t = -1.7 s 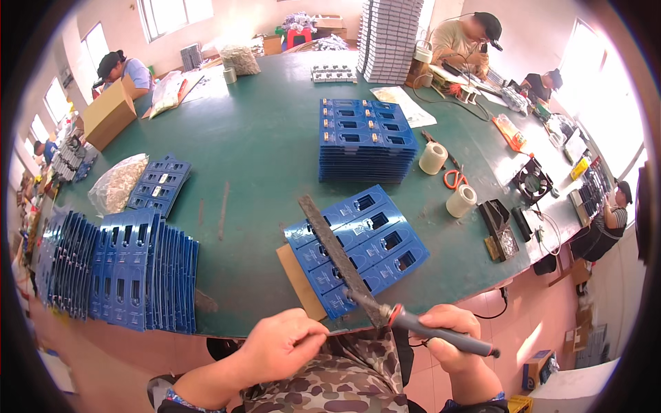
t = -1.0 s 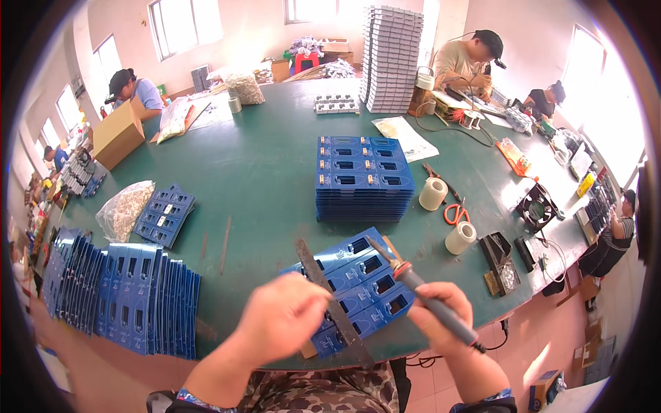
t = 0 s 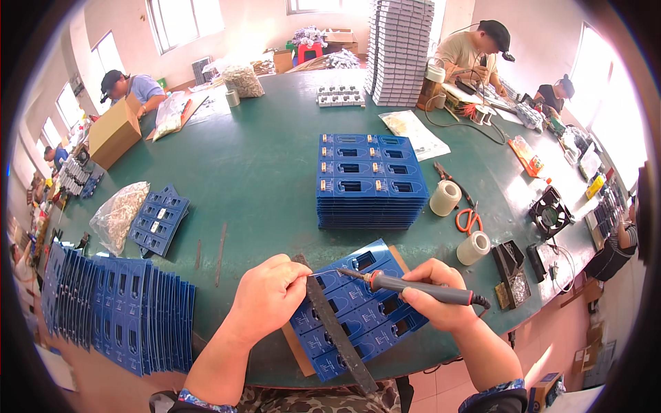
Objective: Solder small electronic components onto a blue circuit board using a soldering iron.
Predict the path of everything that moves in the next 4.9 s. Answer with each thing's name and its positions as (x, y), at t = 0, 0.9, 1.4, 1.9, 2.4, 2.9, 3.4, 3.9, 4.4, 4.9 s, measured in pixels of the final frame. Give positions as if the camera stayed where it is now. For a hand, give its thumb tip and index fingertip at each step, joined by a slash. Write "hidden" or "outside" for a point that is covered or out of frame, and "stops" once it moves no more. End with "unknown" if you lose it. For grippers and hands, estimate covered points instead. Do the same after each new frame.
gray and red soldering iron: (409, 286) (409, 287) (410, 294) (426, 297) (422, 308) (422, 312) (423, 317) (444, 319) (413, 350) (454, 325)
thin solder wire: (322, 273) (325, 275) (328, 279) (328, 290) (338, 294) (343, 296) (348, 299) (362, 334) (392, 372) (358, 326)
left hand: (302, 279)/(307, 274) (307, 282)/(310, 276) (312, 284)/(317, 279) (312, 295)/(317, 291) (322, 300)/(327, 294) (329, 301)/(333, 296) (335, 302)/(339, 298) (348, 345)/(351, 337) (384, 381)/(384, 372) (335, 344)/(341, 333)
right hand: (405, 295)/(407, 282) (403, 294)/(408, 284) (404, 302)/(409, 290) (420, 308)/(425, 297) (418, 316)/(423, 305) (418, 321)/(424, 310) (421, 323)/(427, 314) (443, 341)/(447, 312) (393, 369)/(406, 344) (449, 349)/(451, 328)

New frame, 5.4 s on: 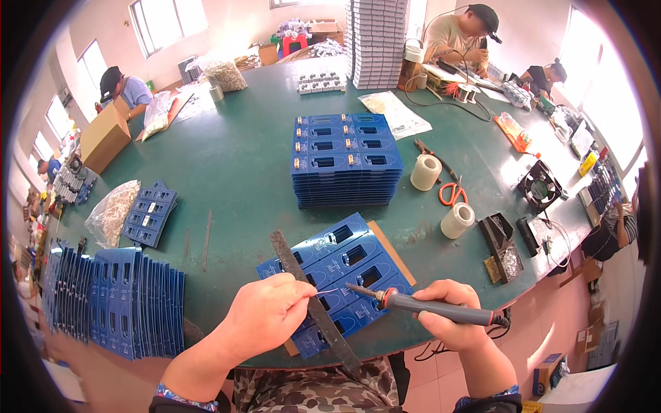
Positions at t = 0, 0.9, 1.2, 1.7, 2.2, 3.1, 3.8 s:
gray and red soldering iron: (421, 307) (418, 311) (417, 314) (434, 315) (429, 328) (432, 335) (449, 336)
thin solder wire: (326, 292) (333, 295) (335, 297) (330, 304) (345, 312) (355, 316) (377, 375)
left hand: (305, 300)/(311, 293) (315, 303)/(323, 297) (318, 305)/(324, 298) (313, 314)/(320, 306) (328, 320)/(336, 312) (340, 325)/(347, 317) (357, 384)/(365, 375)
right hand: (423, 318)/(419, 300) (415, 324)/(414, 307) (418, 325)/(416, 307) (435, 328)/(434, 311) (430, 339)/(428, 322) (430, 346)/(431, 328) (441, 372)/(453, 335)

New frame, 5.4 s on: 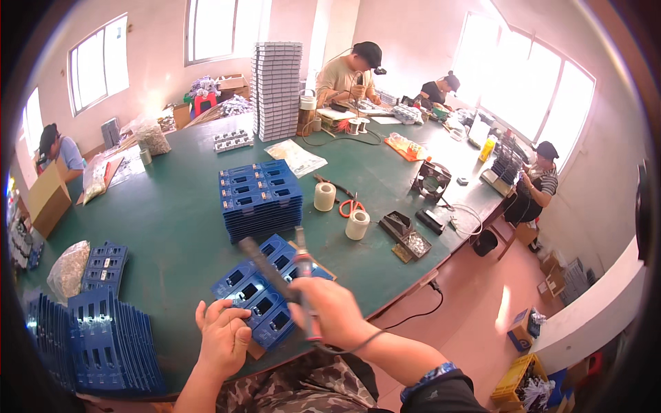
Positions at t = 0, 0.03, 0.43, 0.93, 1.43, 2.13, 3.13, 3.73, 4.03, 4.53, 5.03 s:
gray and red soldering iron: (306, 284) (322, 282) (392, 282) (369, 274) (356, 269) (359, 268) (407, 278) (406, 278) (412, 274) (403, 273) (392, 275)
long dark metal bar: (273, 276) (286, 269) (367, 271) stops
blue circuit board panel: (266, 289) (266, 289) (266, 289) (266, 289) (274, 291) (273, 291) (83, 331) (92, 332) stops
left hand: (252, 327)/(247, 335) (252, 328)/(246, 336) (247, 330)/(242, 343) (202, 308)/(214, 315) (212, 290)/(214, 289) (210, 287)/(211, 287) (64, 372)/(64, 372) (74, 376)/(74, 376) (77, 380)/(78, 382) (266, 354)/(252, 334) (272, 349)/(260, 330)
right hand: (296, 307)/(298, 286) (308, 305)/(312, 283) (383, 295)/(385, 283) (351, 290)/(358, 271) (339, 281)/(346, 264) (338, 279)/(346, 260) (394, 289)/(401, 273) (392, 292)/(397, 277) (401, 289)/(406, 277) (387, 290)/(398, 272) (383, 293)/(388, 278)

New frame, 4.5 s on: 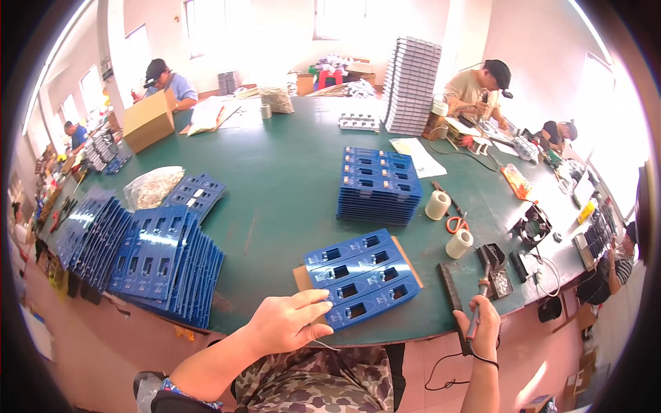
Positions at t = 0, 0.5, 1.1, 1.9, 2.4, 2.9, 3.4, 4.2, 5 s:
gray and red soldering iron: (479, 305) (469, 302) (376, 276) (366, 274) (370, 295) (398, 318) (493, 318) (534, 307) (525, 327)
thin solder wire: (324, 344) (331, 339) (339, 333) (336, 332) hidden hidden hidden hidden hidden
long dark metal bar: (452, 297) (452, 294) (355, 267) (349, 267) (341, 271) (349, 283) stops
left hand: (330, 331)/(326, 308) (335, 328)/(332, 307) (336, 324)/(333, 306) (334, 318)/(334, 304) (339, 320)/(332, 326) (346, 356)/(349, 351) (285, 305)/(291, 306) (254, 294)/(258, 299) (254, 295)/(260, 299)
right hand: (459, 315)/(476, 302) (454, 317)/(465, 303) (361, 292)/(367, 276) (352, 290)/(358, 274) (339, 337)/(361, 303) (369, 340)/(388, 337) (471, 326)/(488, 318) (531, 297)/(529, 296) (532, 336)/(531, 322)

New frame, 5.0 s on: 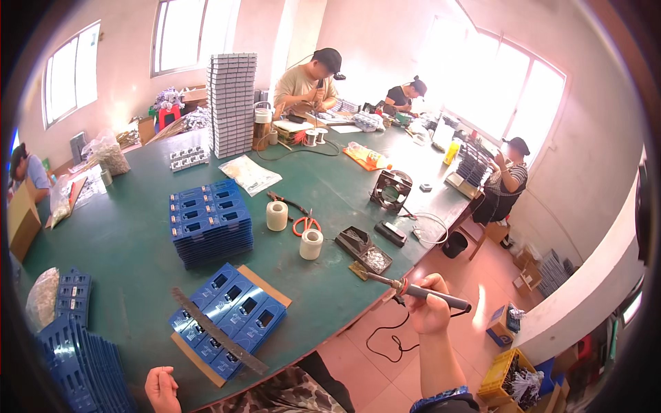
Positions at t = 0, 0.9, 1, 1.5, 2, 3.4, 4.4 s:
gray and red soldering iron: (419, 292) (239, 310) (235, 311) (232, 319) (230, 324) hidden (236, 343)
thin solder wire: hidden (169, 326) (169, 326) (172, 325) (173, 326) (183, 328) (234, 366)
left hand: (160, 372)/(168, 373) (161, 340)/(162, 332) (162, 340)/(162, 332) (166, 339)/(166, 331) (165, 339)/(166, 332) (180, 339)/(180, 331) (231, 377)/(228, 368)
right hand: (432, 297)/(425, 284) (246, 321)/(240, 302) (244, 321)/(238, 304) (236, 328)/(233, 314) (233, 333)/(230, 318) unknown

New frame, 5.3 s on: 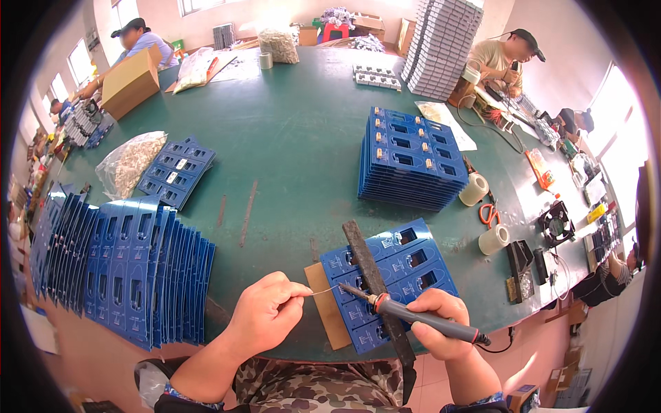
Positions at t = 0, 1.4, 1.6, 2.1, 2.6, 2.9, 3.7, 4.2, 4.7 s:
gray and red soldering iron: (413, 316) (411, 330) (417, 333) (420, 342) (418, 346) (419, 348) (423, 355) (406, 363) (438, 367)
thin solder wire: (324, 291) (331, 298) (331, 303) (338, 313) (341, 314) (343, 316) (347, 322) (388, 383) (337, 336)
left hand: (297, 300)/(308, 296) (311, 306)/(319, 301) (309, 311)/(318, 306) (315, 321)/(325, 316) (322, 321)/(330, 316) (325, 323)/(334, 316) (330, 332)/(339, 325) (383, 395)/(388, 384) (311, 348)/(321, 344)
right hand: (412, 328)/(414, 309) (410, 344)/(414, 327) (418, 348)/(421, 330) (420, 356)/(423, 338) (417, 360)/(421, 342) (418, 362)/(421, 345) (422, 368)/(424, 351) (389, 384)/(405, 369) (434, 382)/(439, 362)

